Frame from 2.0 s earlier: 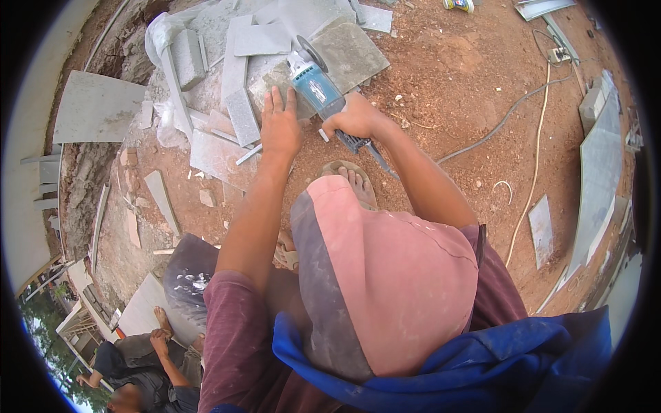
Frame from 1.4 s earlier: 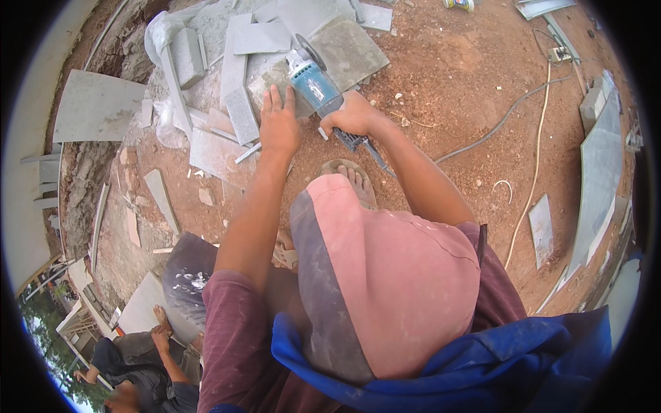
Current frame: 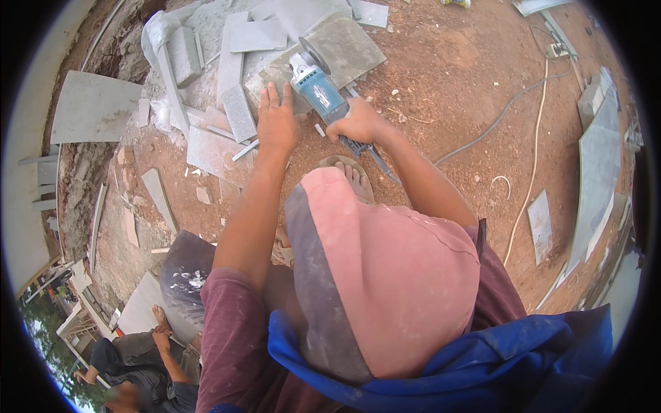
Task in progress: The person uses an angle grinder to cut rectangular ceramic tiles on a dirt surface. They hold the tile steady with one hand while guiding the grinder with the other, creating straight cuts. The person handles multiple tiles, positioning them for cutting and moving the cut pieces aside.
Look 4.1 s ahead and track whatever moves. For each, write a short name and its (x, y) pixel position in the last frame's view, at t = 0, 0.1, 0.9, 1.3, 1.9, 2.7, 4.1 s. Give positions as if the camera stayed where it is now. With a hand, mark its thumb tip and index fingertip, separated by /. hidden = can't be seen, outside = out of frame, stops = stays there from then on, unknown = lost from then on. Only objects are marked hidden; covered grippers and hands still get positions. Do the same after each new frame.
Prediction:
right hand: (333, 135)/(340, 130) (333, 136)/(340, 130) (332, 136)/(338, 129) (333, 137)/(340, 130) (335, 140)/(340, 132) (337, 142)/(342, 134) (341, 147)/(345, 138)

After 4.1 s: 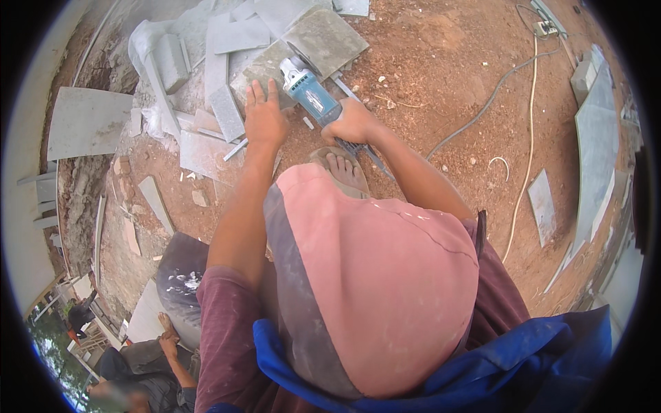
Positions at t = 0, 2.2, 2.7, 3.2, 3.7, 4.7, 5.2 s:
teal angle grinder: (312, 96) (317, 102) (319, 103) (319, 104) (318, 103) (339, 109) (382, 79)
right hand: (330, 138)/(334, 129) (334, 143)/(340, 133) (337, 147)/(343, 137) (337, 148)/(345, 140) (335, 147)/(342, 140) (350, 150)/(354, 133) (377, 126)/(379, 113)

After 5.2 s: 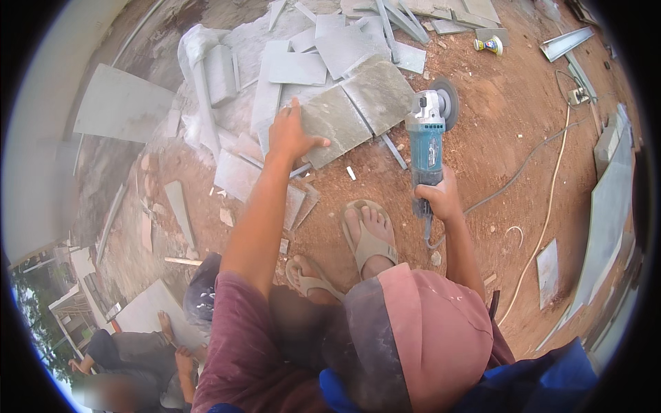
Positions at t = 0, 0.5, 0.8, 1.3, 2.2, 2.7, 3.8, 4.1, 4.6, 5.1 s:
teal angle grinder: (428, 145) (416, 138) (395, 133) (340, 137) (342, 133) (343, 130) (401, 123) (438, 126) (468, 159) (474, 168)
grey-green rectangular tile: (330, 124) (292, 155) (207, 238) (231, 297) (226, 298) (226, 298) hidden hidden hidden hidden
grey tile with angled corner: hidden (249, 316) (249, 316) (249, 316) (249, 316) (251, 316) (264, 369) (229, 229) (278, 176) (303, 174)
left hand: (326, 144)/(294, 103) (283, 156)/(274, 151) (208, 241)/(208, 239) (266, 308)/(268, 307) (260, 306)/(272, 331) (253, 318)/(266, 327) (245, 354)/(235, 351) (198, 249)/(190, 240) (240, 179)/(236, 169) (362, 97)/(341, 90)
right hand: (416, 190)/(419, 176) (410, 186)/(409, 172) (396, 179)/(392, 166) (361, 180)/(357, 168) (362, 173)/(359, 160) (360, 172)/(359, 160) (398, 176)/(399, 159) (425, 176)/(428, 161) (448, 200)/(453, 185) (451, 208)/(458, 193)

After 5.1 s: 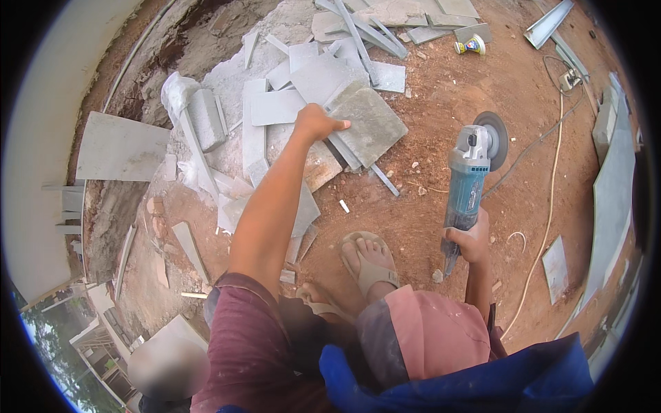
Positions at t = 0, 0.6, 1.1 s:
teal angle grinder: (468, 186) (461, 186) (431, 179)
grey-green square tile offcut: (368, 124) (308, 69) (308, 69)
grey tile with angled corner: (299, 210) (299, 210) (280, 209)
left hand: (348, 125)/(326, 119) (261, 58)/(240, 68) (271, 248)/(264, 189)
right hand: (447, 231)/(453, 213) (442, 234)/(448, 215) (417, 231)/(421, 211)

